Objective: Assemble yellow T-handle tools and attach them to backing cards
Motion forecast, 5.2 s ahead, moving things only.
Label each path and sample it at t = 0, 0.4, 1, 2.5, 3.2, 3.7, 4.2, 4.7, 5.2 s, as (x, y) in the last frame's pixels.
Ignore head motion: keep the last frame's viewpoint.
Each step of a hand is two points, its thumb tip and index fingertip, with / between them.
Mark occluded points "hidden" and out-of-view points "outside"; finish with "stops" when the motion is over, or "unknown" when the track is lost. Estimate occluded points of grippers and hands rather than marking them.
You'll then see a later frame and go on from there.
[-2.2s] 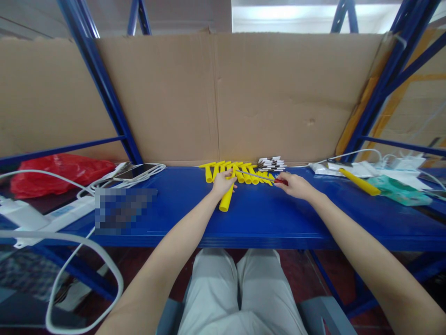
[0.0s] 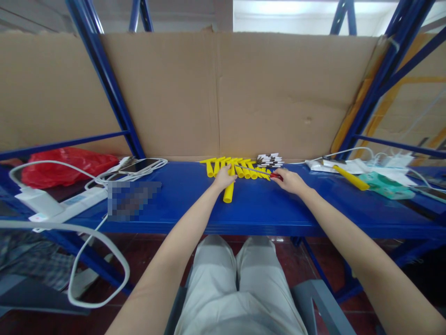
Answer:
yellow T-handle scraper: (229, 186) (229, 186) (228, 186) (227, 187) (226, 187) (225, 177) (227, 182) (229, 181) (233, 181)
left hand: (239, 177)/(233, 162) (239, 177)/(232, 163) (237, 178)/(232, 163) (236, 178)/(232, 161) (235, 178)/(232, 162) (229, 167)/(227, 153) (230, 175)/(230, 162) (232, 173)/(230, 165) (234, 172)/(234, 167)

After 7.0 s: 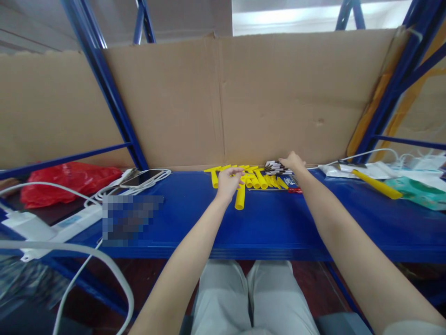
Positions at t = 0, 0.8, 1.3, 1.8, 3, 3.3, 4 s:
yellow T-handle scraper: (241, 194) (241, 194) (241, 194) (241, 194) (242, 192) (244, 189) (224, 174)
black and white backing card: hidden (283, 161) (267, 155) (261, 164) (257, 157) (256, 156) (258, 161)
left hand: (240, 174)/(244, 170) (240, 174)/(246, 170) (245, 169)/(246, 169) (248, 172)/(247, 168) (243, 186)/(239, 185) (246, 183)/(244, 183) (223, 166)/(224, 170)
right hand: (278, 159)/(287, 155) (282, 158)/(285, 155) (276, 153)/(279, 149) (273, 164)/(275, 161) (267, 164)/(268, 167) (267, 164)/(268, 167) (272, 160)/(274, 167)

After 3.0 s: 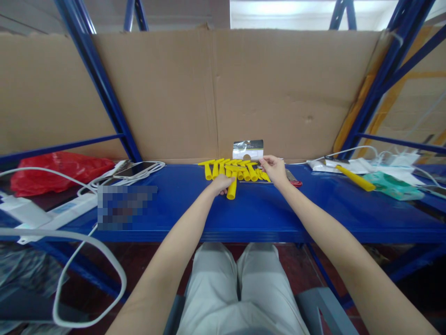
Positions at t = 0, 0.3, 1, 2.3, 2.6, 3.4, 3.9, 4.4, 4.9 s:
yellow T-handle scraper: (233, 184) (235, 181) (217, 167) (221, 169) (235, 173) (244, 181) (246, 182) (249, 180) (254, 181)
black and white backing card: (248, 151) (247, 150) (249, 155) (236, 171) (234, 168) (235, 163) (239, 161) (243, 157) (242, 157)
left hand: (235, 178)/(231, 178) (237, 176)/(235, 175) (215, 159)/(216, 163) (214, 160)/(218, 160) (219, 160)/(220, 160) (219, 154)/(234, 162) (227, 158)/(228, 162) (236, 167)/(230, 162) (248, 179)/(248, 166)
right hand: (257, 158)/(258, 161) (256, 158)/(258, 161) (261, 154)/(263, 160) (252, 164)/(254, 170) (249, 165)/(251, 170) (246, 164)/(252, 169) (250, 162)/(255, 167) (254, 159)/(259, 164) (250, 165)/(253, 161)

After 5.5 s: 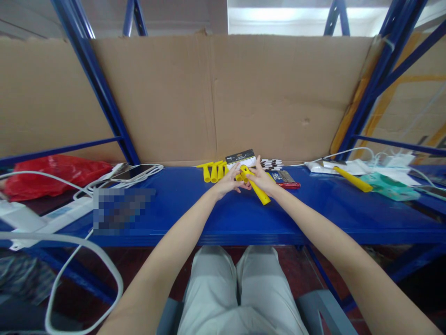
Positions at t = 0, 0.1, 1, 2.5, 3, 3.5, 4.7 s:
yellow T-handle scraper: (254, 184) (254, 185) (262, 188) (355, 180) (354, 182) (348, 178) (348, 178)
black and white backing card: (241, 160) (241, 161) (245, 166) (324, 166) (326, 165) (318, 166) (323, 164)
yellow T-handle scraper: hidden hidden hidden (207, 172) (207, 172) (207, 172) (203, 160)
left hand: (245, 184)/(242, 159) (245, 184)/(241, 158) (242, 183)/(240, 163) (239, 186)/(247, 178) (240, 186)/(247, 179) (227, 178)/(232, 175) (198, 168)/(197, 160)
right hand: (243, 176)/(249, 155) (243, 176)/(248, 156) (251, 182)/(241, 174) (328, 174)/(322, 167) (333, 173)/(330, 169) (318, 163)/(318, 154) (290, 166)/(286, 162)

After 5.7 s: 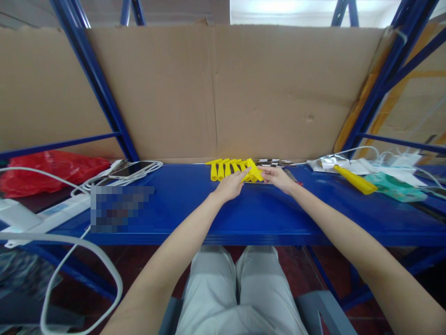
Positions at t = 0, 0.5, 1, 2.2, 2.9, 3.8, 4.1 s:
yellow T-handle scraper: (244, 176) (238, 182) stops
silver scraper blade: hidden hidden hidden hidden (242, 171) (249, 173) (250, 176)
left hand: (241, 183)/(249, 168) (238, 182)/(244, 176) (239, 185)/(244, 178) (239, 185)/(245, 178) (237, 185)/(241, 176) (238, 183)/(242, 170) (237, 183)/(245, 172)
right hand: (258, 175)/(253, 170) (275, 172)/(269, 168) (287, 178)/(293, 180) (304, 171)/(312, 171) (246, 181)/(249, 182) (252, 182)/(255, 181) (253, 184)/(256, 184)

